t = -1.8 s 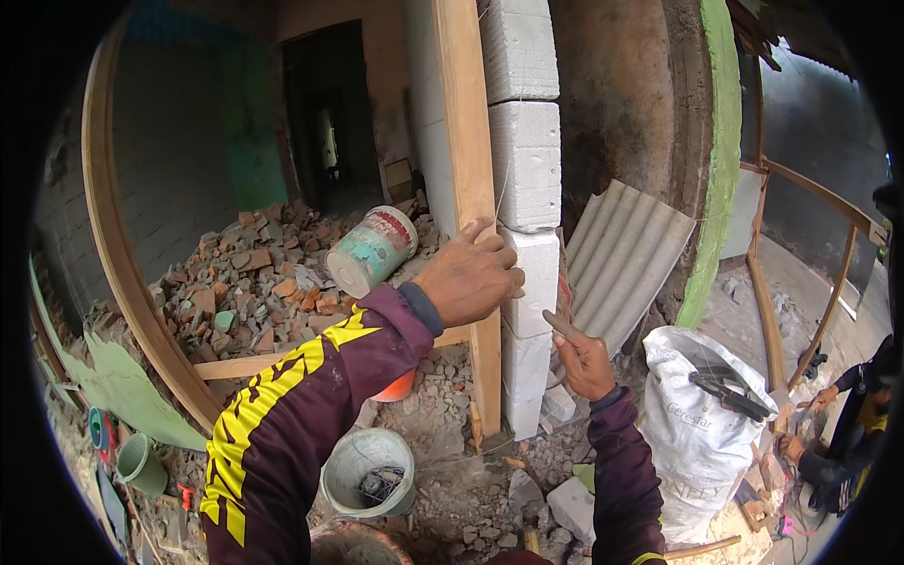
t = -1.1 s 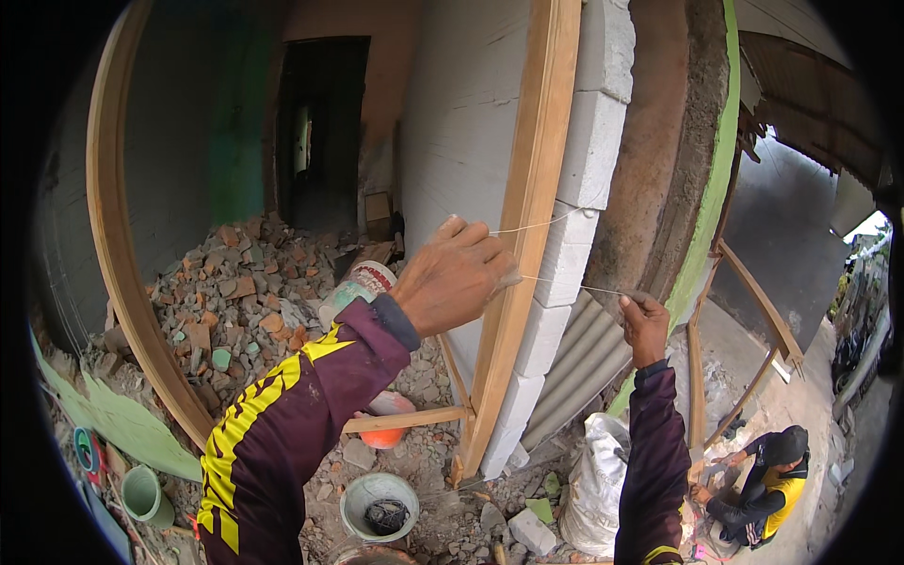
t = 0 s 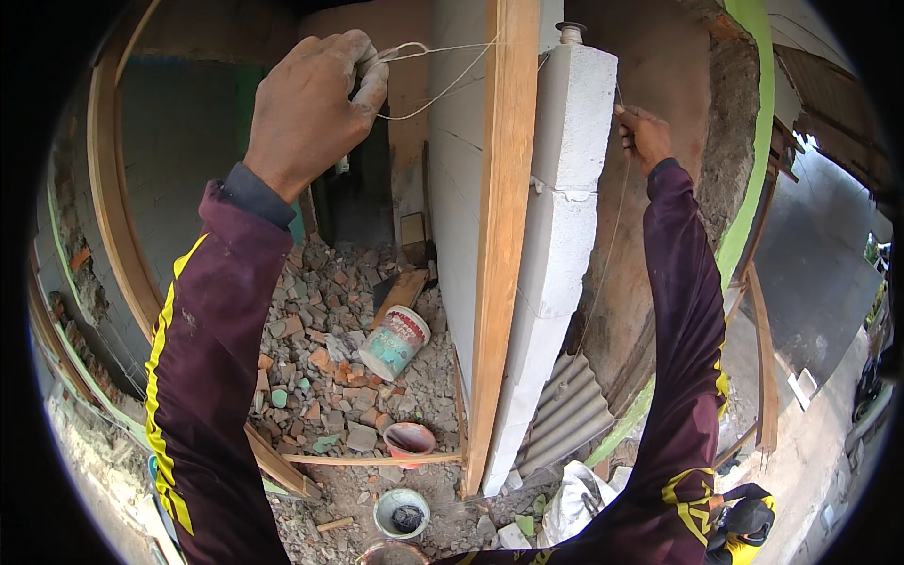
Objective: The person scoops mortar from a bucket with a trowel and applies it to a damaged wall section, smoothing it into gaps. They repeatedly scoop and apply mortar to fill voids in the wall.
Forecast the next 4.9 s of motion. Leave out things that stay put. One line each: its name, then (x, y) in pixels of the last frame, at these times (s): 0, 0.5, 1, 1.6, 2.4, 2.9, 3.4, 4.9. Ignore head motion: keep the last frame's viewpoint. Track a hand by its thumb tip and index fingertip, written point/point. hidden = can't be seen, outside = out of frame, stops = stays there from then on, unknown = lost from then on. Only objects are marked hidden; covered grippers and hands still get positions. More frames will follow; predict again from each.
white string line: (463, 47) (666, 88) (608, 94) (573, 28) outside (598, 29) hidden hidden
left hand: (379, 70)/(358, 74) (539, 59)/(548, 29) (562, 16)/outside (489, 79)/(531, 49) (386, 285)/(402, 213) (336, 374)/(343, 310) (315, 460)/(316, 405) outside
right hand: (615, 108)/(614, 114) (618, 125)/(610, 134) (607, 117)/(600, 132) (568, 154)/(561, 160) (550, 303)/(550, 283) (557, 343)/(552, 331) (562, 359)/(561, 351) (493, 551)/(501, 547)

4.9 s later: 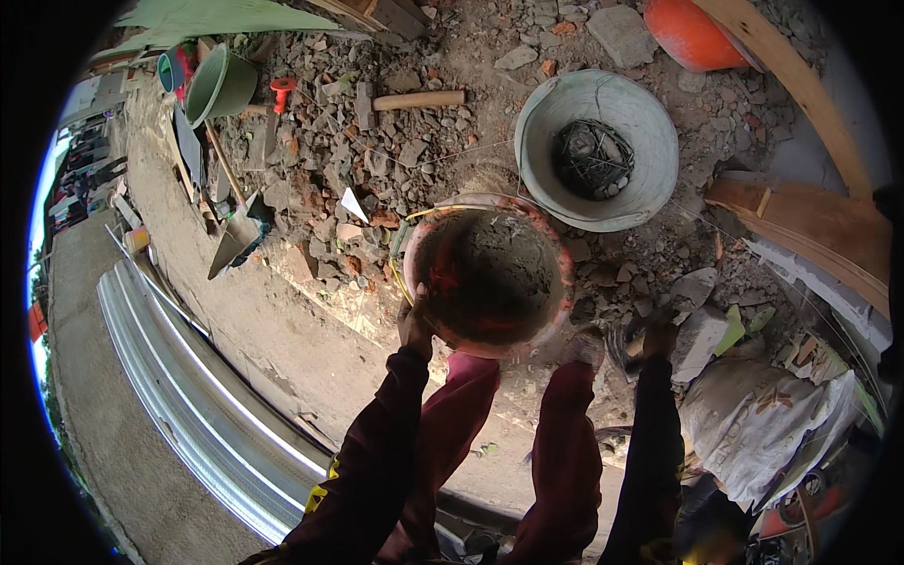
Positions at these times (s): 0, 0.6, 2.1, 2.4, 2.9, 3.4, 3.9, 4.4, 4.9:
red mortar bucket with yellow handle: (487, 275) (400, 367) hidden hidden hidden hidden hidden hidden hidden
trowel with wooden handle: (684, 299) (658, 508) hidden hidden hidden hidden hidden hidden hidden
left hand: (419, 286)/(429, 287) (357, 391)/(354, 381) unknown
right hand: (653, 315)/(665, 316) (628, 519)/(637, 514) (870, 148)/(866, 151) unknown

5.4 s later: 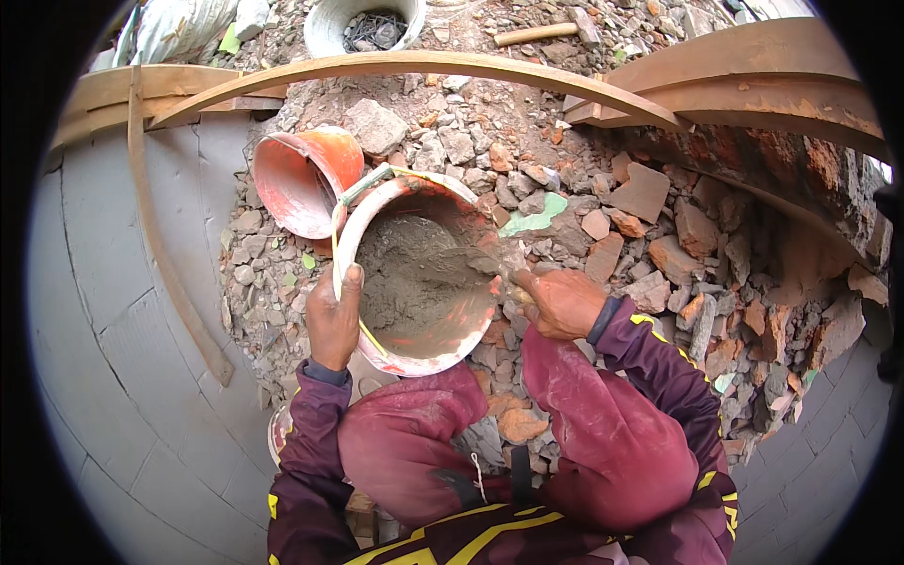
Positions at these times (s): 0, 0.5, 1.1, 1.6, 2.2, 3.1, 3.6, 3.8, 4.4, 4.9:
red mortar bucket with yellow handle: (418, 274) (430, 280) (418, 280) (402, 278) (421, 278) (403, 274) (406, 270) (405, 269) (411, 260) (421, 250)
trowel with wooden handle: (497, 271) (471, 258) (452, 318) (610, 251) (495, 245) (528, 312) (609, 171) (616, 164) (601, 143) (610, 144)
left hand: (352, 266)/(353, 267) (391, 224)/(390, 211) (379, 226)/(376, 212) (333, 233)/(334, 218) (365, 238)/(352, 230) (312, 253)/(313, 243) (312, 251)/(315, 243) (317, 248)/(317, 242) (325, 236)/(326, 227) (342, 209)/(343, 201)
right hand: (533, 311)/(524, 281) (516, 264)/(518, 260) (505, 345)/(487, 314) (634, 254)/(626, 261) (560, 268)/(554, 248) (591, 324)/(587, 318) (647, 198)/(653, 187) (658, 199)/(654, 169) (628, 176)/(629, 167) (619, 182)/(626, 166)

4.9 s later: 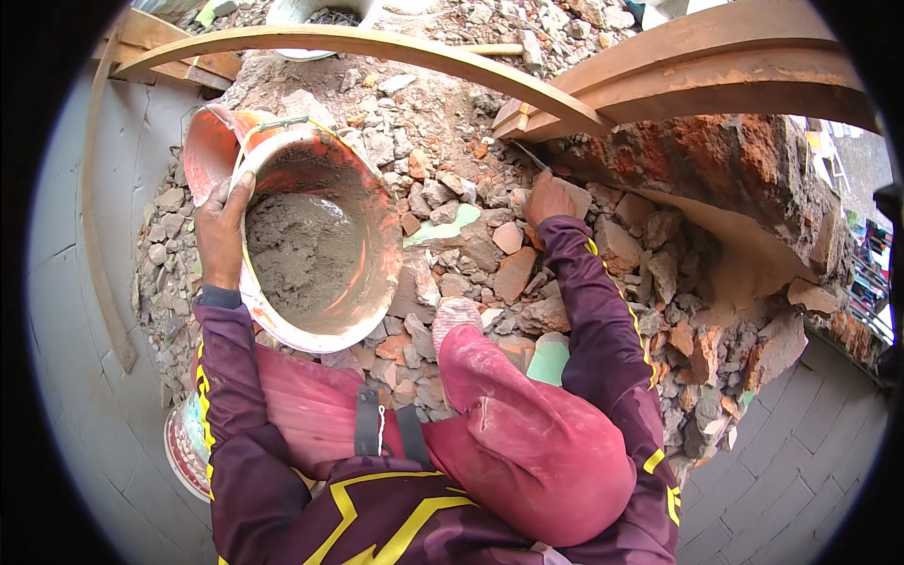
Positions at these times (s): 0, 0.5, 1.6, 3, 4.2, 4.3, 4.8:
red mortar bucket with yellow handle: (318, 237) (310, 241) (313, 238) (282, 248) (319, 273) (313, 264) (292, 251)
trowel with wooden handle: (534, 160) (549, 176) (558, 169) (578, 157) (348, 317) (336, 329) (485, 277)
left hand: (248, 179)/(253, 176) (240, 182)/(244, 178) (243, 177)/(247, 169) (208, 204)/(216, 206) (263, 224)/(268, 201) (245, 224)/(253, 204) (198, 211)/(227, 199)
right hand: (539, 198)/(549, 184) (548, 227)/(563, 206) (562, 218)/(572, 203) (549, 175)/(562, 179) (387, 356)/(374, 334) (372, 369)/(356, 339) (500, 342)/(489, 326)

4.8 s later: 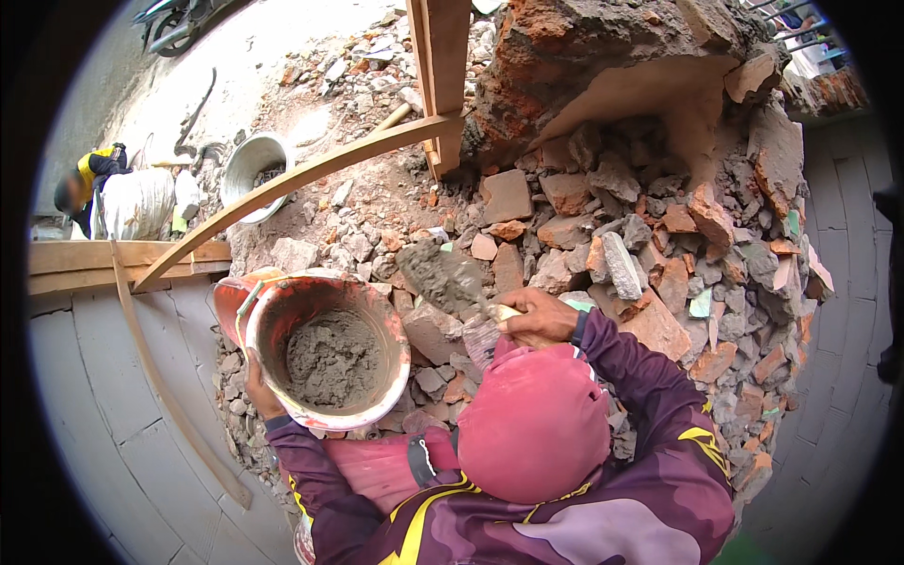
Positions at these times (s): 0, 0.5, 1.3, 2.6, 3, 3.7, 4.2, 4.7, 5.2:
trowel with wooden handle: (455, 285) (480, 146) (504, 221) (444, 302) (504, 136) (475, 145) (470, 143) (507, 170) (526, 140)
left hand: (245, 353)/(264, 337) (244, 354)/(260, 338) (262, 340)/(277, 332) (243, 350)/(262, 334) (241, 348)/(259, 331) (240, 354)/(255, 338) (239, 349)/(254, 336) (245, 333)/(263, 326) (251, 333)/(267, 326)
right hand: (496, 328)/(486, 321) (482, 176)/(492, 163) (523, 287)/(528, 258) (497, 335)/(482, 331) (512, 190)/(522, 178) (473, 181)/(489, 167) (472, 179)/(486, 167) (544, 207)/(545, 193) (548, 171)/(558, 162)

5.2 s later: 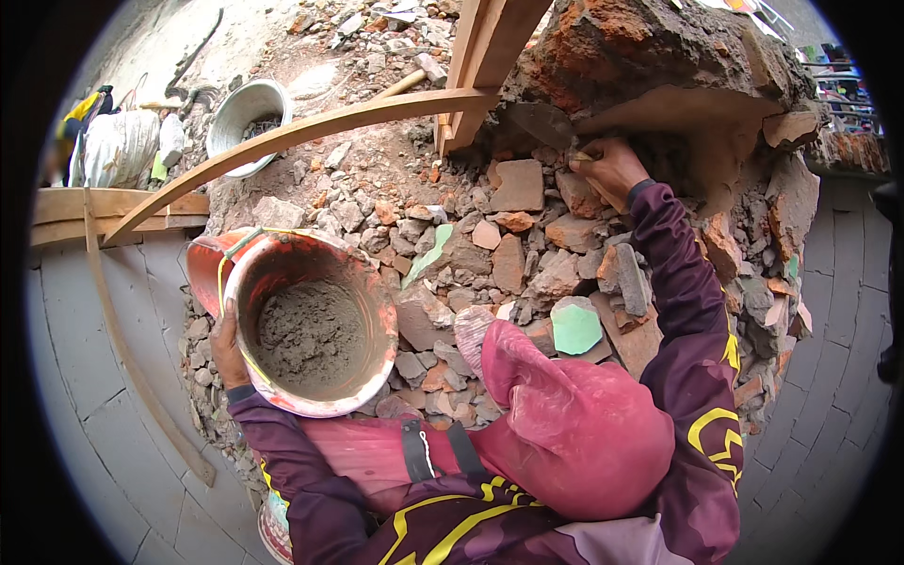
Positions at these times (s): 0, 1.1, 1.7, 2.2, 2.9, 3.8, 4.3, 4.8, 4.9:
red mortar bucket with yellow handle: (312, 323) (314, 329) (292, 333) (285, 334) (293, 339) (279, 343) stops
trowel with wooden handle: (551, 131) (551, 152) (319, 320) stops
broken orange brick chunk: (720, 247) (720, 247) (720, 247) (719, 226) (516, 100) (504, 97) (498, 90) stops
left hand: (225, 303)/(243, 296) (237, 306)/(242, 301) (213, 312)/(218, 319) (201, 319)/(209, 322) (208, 322)/(213, 331) (200, 330)/(208, 332) (202, 332)/(206, 335) (202, 331)/(209, 341) (201, 332)/(209, 342)
right hand: (571, 168)/(580, 160) (559, 201)/(576, 199) (631, 233)/(641, 196) (717, 245)/(720, 215) (504, 111)/(534, 94) (490, 107)/(519, 83) (487, 100)/(511, 90) (487, 121)/(511, 86) (489, 119)/(513, 82)

